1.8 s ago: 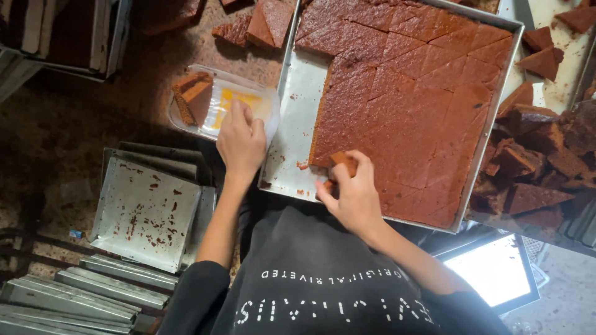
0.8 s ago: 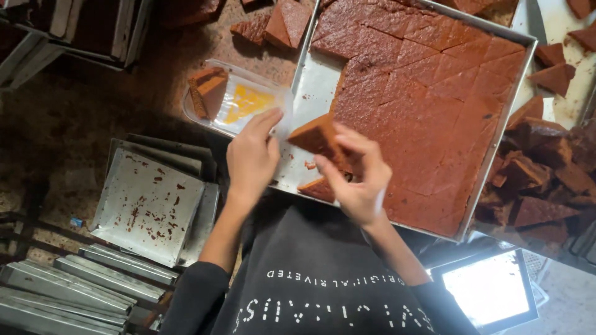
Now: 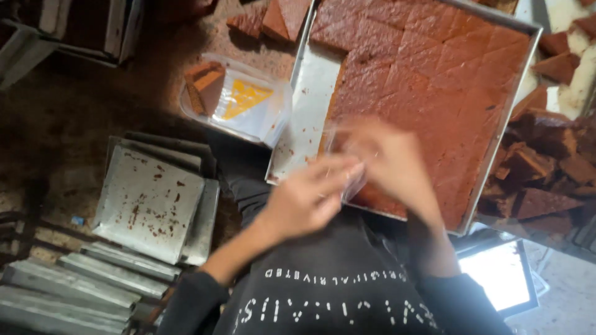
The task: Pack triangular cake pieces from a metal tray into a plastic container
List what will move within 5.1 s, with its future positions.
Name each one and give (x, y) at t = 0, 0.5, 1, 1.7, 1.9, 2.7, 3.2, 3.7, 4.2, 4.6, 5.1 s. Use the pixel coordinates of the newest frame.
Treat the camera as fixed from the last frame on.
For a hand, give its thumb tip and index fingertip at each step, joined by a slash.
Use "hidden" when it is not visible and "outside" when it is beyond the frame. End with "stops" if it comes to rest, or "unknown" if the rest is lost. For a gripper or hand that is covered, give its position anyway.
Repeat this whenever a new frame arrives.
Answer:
triangular cake piece: (325, 187) (322, 189) (359, 131) (335, 139) (340, 117) hidden hidden hidden hidden hidden hidden
triangular cake piece: hidden hidden hidden hidden hidden (335, 131) (337, 135) (401, 109) (340, 139) (357, 129) hidden
triangular cake piece: hidden hidden hidden hidden hidden hidden hidden (414, 117) (403, 140) (399, 130) (396, 122)
clear plastic wrapper: hidden (260, 100) (260, 100) (326, 112) (349, 113) hidden hidden hidden hidden hidden hidden
clear plastic wrapper: hidden hidden hidden hidden hidden (261, 102) (260, 101) (262, 99) (331, 101) (365, 134) hidden
left hand: (340, 185)/(353, 171) (285, 107)/(260, 127) (266, 118)/(266, 111) (316, 141)/(338, 104) (348, 163)/(370, 142) (283, 114)/(273, 111) (263, 114)/(260, 107) (261, 108)/(273, 90) (322, 137)/(350, 101) (377, 188)/(408, 177) (280, 109)/(274, 109)
right hand: (354, 141)/(355, 118) (325, 197)/(324, 178) (352, 130)/(362, 110) (331, 156)/(338, 132) (358, 142)/(365, 126) (317, 162)/(312, 145) (323, 153)/(336, 149) (401, 124)/(422, 123) (346, 162)/(347, 137) (386, 143)/(385, 121) (363, 135)/(387, 101)

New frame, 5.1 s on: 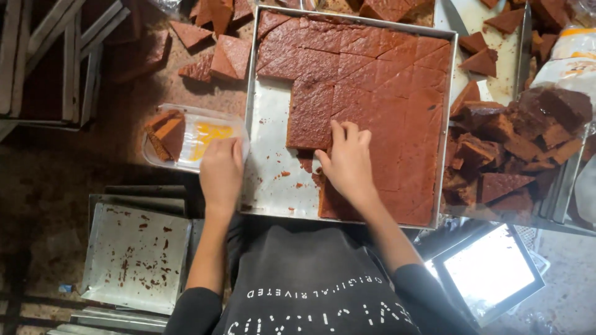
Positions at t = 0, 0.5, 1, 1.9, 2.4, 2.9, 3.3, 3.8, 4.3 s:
triangular cake piece: (346, 135) (359, 138) (335, 147) (293, 160) (296, 168) hidden hidden hidden hidden
triangular cake piece: hidden hidden hidden hidden hidden (302, 131) (302, 131) (318, 118) (338, 129)
triangular cake piece: hidden hidden hidden hidden hidden hidden hidden (325, 124) (349, 133)
clear plastic wrapper: (218, 135) (220, 137) (219, 137) (275, 127) (310, 177) hidden hidden hidden hidden
left hand: (240, 142)/(235, 143) (223, 150)/(219, 150) (219, 157)/(231, 137) (277, 163)/(293, 128) (314, 199)/(332, 183) (237, 148)/(233, 147) (229, 136)/(220, 158) (218, 144)/(216, 150) (224, 139)/(222, 158)
right hand: (321, 152)/(335, 118) (345, 138)/(356, 129) (340, 158)/(356, 141) (301, 178)/(295, 165) (325, 166)/(324, 147) (286, 162)/(274, 143) (281, 152)/(286, 140) (314, 131)/(324, 119) (336, 143)/(348, 143)

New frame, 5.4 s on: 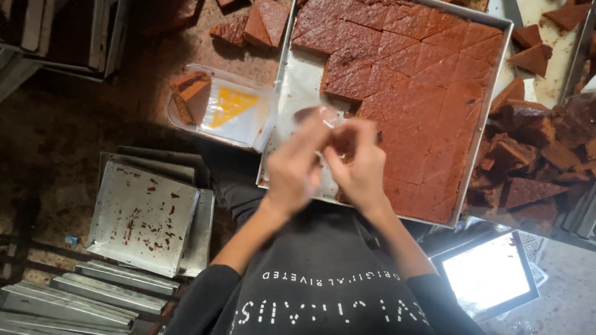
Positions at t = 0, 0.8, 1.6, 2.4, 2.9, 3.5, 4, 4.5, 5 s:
triangular cake piece: (346, 140) hidden (301, 103) (307, 110) (301, 137) hidden hidden hidden hidden
triangular cake piece: hidden hidden (334, 77) (334, 77) (334, 77) (334, 77) (346, 64) (383, 101) (376, 117)
triangular cake piece: hidden hidden hidden hidden hidden hidden (355, 66) (393, 106) (390, 115)
clear plastic wrapper: hidden (248, 106) (244, 105) (262, 97) (302, 129) hidden hidden hidden hidden
left hand: (314, 152)/(337, 127) (273, 111)/(250, 132) (248, 131)/(259, 111) (276, 132)/(288, 92) (338, 181)/(362, 163) (265, 113)/(260, 105) (262, 115)/(251, 124) (259, 115)/(252, 113) (226, 111)/(230, 124)
right hand: (327, 145)/(335, 126) (360, 114)/(392, 99) (313, 125)/(323, 108) (326, 129)/(320, 119) (324, 143)/(321, 107) (385, 59)/(425, 16) (338, 84)/(348, 71) (378, 115)/(391, 119) (378, 121)/(399, 112)

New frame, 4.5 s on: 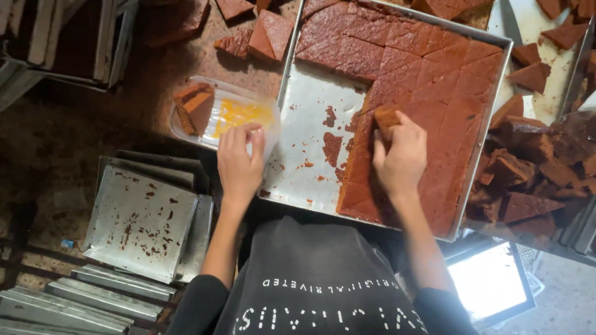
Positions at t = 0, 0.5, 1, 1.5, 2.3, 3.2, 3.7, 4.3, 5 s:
triangular cake piece: (386, 118) (378, 134) (352, 126) (320, 149) (355, 142) hidden hidden hidden hidden
triangular cake piece: (395, 124) (392, 134) (388, 145) (384, 157) hidden (397, 149) (310, 142) (344, 146) (457, 135)
clear plastic wrapper: (250, 117) (249, 123) (250, 121) (282, 116) (360, 148) hidden hidden hidden hidden
clear plastic wrapper: hidden hidden hidden hidden hidden (249, 120) (261, 113) (306, 112) (434, 121)
left hand: (263, 131)/(255, 128) (230, 127)/(233, 138) (258, 132)/(268, 121) (293, 159)/(314, 121) (358, 193)/(380, 182) (251, 131)/(245, 133) (271, 152)/(282, 120) (311, 155)/(330, 118) (315, 171)/(326, 157)
right hand: (380, 131)/(393, 136) (380, 138)/(401, 131) (366, 144)/(377, 125) (336, 168)/(335, 156) (371, 159)/(378, 135) (380, 147)/(404, 138) (315, 162)/(329, 143) (358, 169)/(353, 157) (432, 152)/(444, 129)

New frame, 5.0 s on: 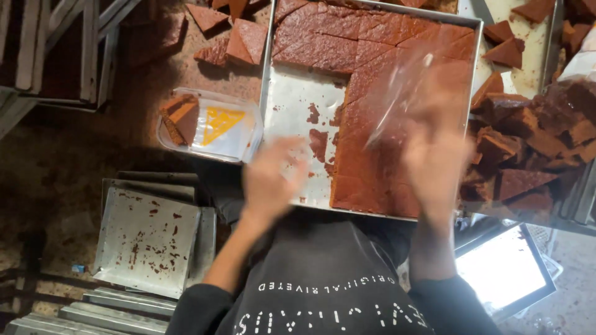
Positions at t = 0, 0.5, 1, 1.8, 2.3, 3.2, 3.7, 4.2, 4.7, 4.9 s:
triangular cake piece: (347, 192) (347, 192) (403, 162) (359, 131) (402, 116) hidden hidden hidden hidden hidden
triangular cake piece: hidden hidden (416, 166) hidden hidden (387, 138) (381, 132) (321, 114) (357, 125) (362, 121)
clear plastic wrapper: hidden (232, 122) (232, 120) (360, 126) (386, 119) hidden hidden hidden hidden hidden
left hand: (298, 162)/(306, 146) (252, 118)/(237, 142) (232, 131)/(234, 124) (352, 185)/(375, 179) (296, 158)/(299, 151) (256, 124)/(240, 130) (237, 135)/(230, 129) (241, 139)/(237, 134) (230, 125)/(229, 130) (235, 142)/(231, 133)
right hand: (406, 129)/(412, 104) (323, 206)/(332, 197) (395, 161)/(417, 148) (354, 162)/(368, 146) (401, 143)/(410, 124) (373, 135)/(391, 131) (384, 132)/(401, 125) (336, 130)/(349, 113) (364, 136)/(378, 122) (373, 131)/(385, 119)

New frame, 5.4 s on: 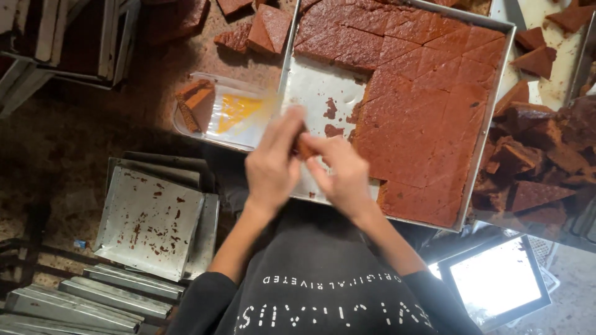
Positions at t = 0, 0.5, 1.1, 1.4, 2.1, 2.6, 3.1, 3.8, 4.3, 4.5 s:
triangular cake piece: hidden (362, 161) (393, 147) (341, 159) (293, 146) (333, 136) hidden hidden hidden hidden
triangular cake piece: hidden hidden (402, 151) (360, 151) (358, 155) (358, 155) (358, 155) (311, 120) (351, 143) (341, 123)
clear plastic wrapper: hidden (247, 114) (251, 113) (250, 112) (272, 115) (334, 146) hidden hidden hidden hidden
left hand: (295, 149)/(308, 119) (275, 117)/(267, 113) (272, 113)/(249, 133) (261, 112)/(249, 130) (279, 145)/(292, 111) (344, 180)/(370, 162) (272, 120)/(266, 122) (257, 116)/(248, 99) (250, 121)/(241, 108) (251, 122)/(255, 116)
right hand: (307, 153)/(311, 139) (380, 130)/(402, 103) (384, 158)/(408, 153) (341, 172)/(357, 172) (302, 165)/(303, 149) (355, 158)/(364, 129) (401, 129)/(409, 113) (329, 136)/(341, 127) (348, 150)/(364, 148) (346, 134)/(360, 124)

